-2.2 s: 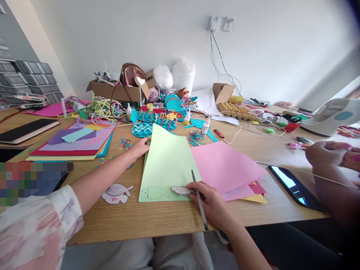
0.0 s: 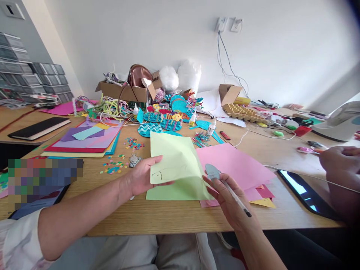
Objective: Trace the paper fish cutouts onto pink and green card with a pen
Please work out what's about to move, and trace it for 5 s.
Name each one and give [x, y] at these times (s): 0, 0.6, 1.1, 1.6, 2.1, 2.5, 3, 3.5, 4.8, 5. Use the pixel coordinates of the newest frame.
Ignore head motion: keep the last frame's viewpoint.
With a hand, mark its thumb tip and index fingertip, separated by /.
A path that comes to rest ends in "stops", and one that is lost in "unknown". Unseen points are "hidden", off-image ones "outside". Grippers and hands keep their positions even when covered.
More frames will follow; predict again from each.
light green card with fish outline: [175, 161] [178, 171] [178, 173] [180, 174] [176, 171] [177, 166] stops
slim paper fish cutout: [213, 172] [207, 176] [200, 182] [204, 177] [194, 187] [198, 186] [185, 193] stops
ballpoint pen with black end: [235, 197] [231, 195] [220, 199] [226, 197] [213, 204] [218, 202] [203, 206] [202, 206] [202, 199] [202, 198]
left hand: [165, 157]/[177, 163] [159, 163]/[169, 167] [156, 176]/[155, 162] [154, 178]/[155, 168] [159, 203]/[171, 187] [162, 203]/[171, 198] [164, 198]/[172, 198] [169, 201]/[179, 198] [165, 190]/[181, 193] [166, 186]/[180, 190]
right hand: [215, 178]/[217, 181] [213, 180]/[214, 184] [207, 186]/[205, 188] [210, 182]/[211, 186] [202, 189]/[198, 191] [209, 190]/[201, 188] [198, 193]/[188, 193] [198, 194]/[186, 193] [197, 189]/[187, 190] [197, 188]/[187, 190]

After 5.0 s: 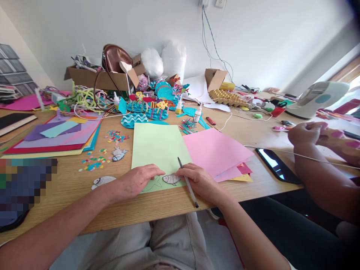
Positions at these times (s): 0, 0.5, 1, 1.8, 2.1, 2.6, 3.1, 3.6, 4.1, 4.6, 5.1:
ballpoint pen with black end: [188, 182] [189, 183] [209, 173] [206, 179] [198, 176] [194, 181] [194, 176] [191, 175] [190, 177] [188, 179] [185, 180]
left hand: [152, 176]/[167, 177] [156, 182]/[171, 183] [155, 182]/[171, 184] [155, 180]/[172, 185] [159, 179]/[173, 185] [159, 180]/[171, 186] [162, 177]/[168, 186] [162, 177]/[167, 188] [162, 177]/[168, 188] [160, 176]/[168, 185] [162, 175]/[166, 183]
right hand: [183, 174]/[174, 177] [184, 175]/[175, 177] [190, 165]/[187, 166] [189, 172]/[183, 169] [183, 172]/[181, 169] [180, 174]/[177, 172] [180, 183]/[178, 183] [179, 184]/[176, 184] [177, 184]/[174, 186] [176, 184]/[170, 186] [172, 184]/[168, 184]

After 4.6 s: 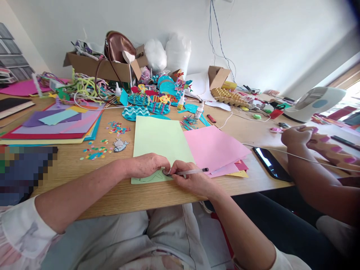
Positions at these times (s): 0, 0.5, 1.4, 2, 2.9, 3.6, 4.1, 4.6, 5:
ballpoint pen with black end: [188, 172] [186, 172] [190, 171] [192, 169] stops
left hand: [161, 168]/[168, 176] [164, 167]/[166, 174] [161, 167]/[170, 174] [162, 170]/[173, 180] [164, 170]/[171, 180] [162, 170]/[177, 180] stops
right hand: [176, 176]/[170, 177] [173, 175]/[169, 176] [177, 176]/[172, 177] [180, 176]/[177, 177] [184, 177]/[183, 178] stops

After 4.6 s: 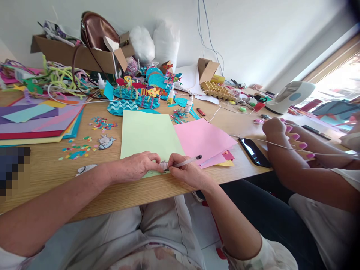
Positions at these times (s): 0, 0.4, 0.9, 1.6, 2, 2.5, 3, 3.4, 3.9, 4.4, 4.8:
ballpoint pen with black end: [183, 163] [184, 163] [185, 164] [190, 162] [191, 161] [190, 163] [191, 162] [191, 162] [193, 163] [196, 163] [197, 163]
left hand: [152, 165]/[166, 175] [153, 166]/[166, 175] [151, 165]/[167, 174] [154, 166]/[166, 172] [156, 166]/[166, 176] [158, 166]/[164, 176] [159, 166]/[166, 174] [160, 166]/[167, 173] [159, 166]/[171, 171] [161, 166]/[173, 170] [162, 167]/[174, 170]
right hand: [173, 169]/[171, 171] [172, 170]/[170, 170] [173, 170]/[171, 171] [178, 167]/[177, 167] [178, 166]/[178, 166] [178, 168]/[176, 168] [178, 165]/[178, 166] [177, 167]/[177, 167] [179, 166]/[179, 166] [183, 166]/[183, 167] [184, 166]/[183, 166]

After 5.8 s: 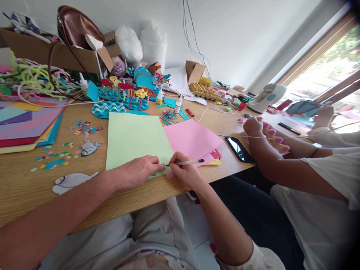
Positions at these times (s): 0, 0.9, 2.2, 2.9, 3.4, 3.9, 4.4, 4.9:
ballpoint pen with black end: [185, 163] [182, 162] [178, 161] [173, 159] stops
left hand: [151, 170]/[165, 172] [151, 171]/[164, 173] [145, 174]/[160, 174] [145, 178]/[157, 177] [145, 178]/[159, 173] stops
right hand: [172, 166]/[172, 166] [172, 165]/[171, 165] [167, 165]/[165, 164] [163, 164]/[161, 165] stops

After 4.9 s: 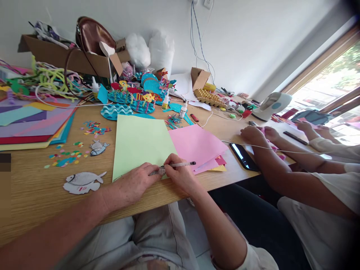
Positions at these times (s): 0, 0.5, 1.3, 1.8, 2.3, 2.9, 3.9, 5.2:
slim paper fish cutout: [161, 171] [161, 171] [159, 173] [159, 173] [156, 173] [154, 175] [156, 174] [152, 173]
ballpoint pen with black end: [179, 164] [177, 164] [176, 163] [176, 163] [171, 163] [166, 163] [173, 173] [174, 178]
left hand: [149, 181]/[163, 177] [150, 180]/[163, 178] [148, 181]/[158, 182] [149, 181]/[158, 180] [148, 182]/[159, 181] [144, 184]/[157, 180] [144, 182]/[156, 180] [148, 167]/[152, 175]
right hand: [167, 167]/[167, 168] [166, 167]/[165, 167] [164, 167]/[163, 167] [164, 168]/[163, 168] [160, 169]/[157, 169] [155, 170]/[154, 170] [160, 168]/[158, 169] [156, 175]/[155, 178]

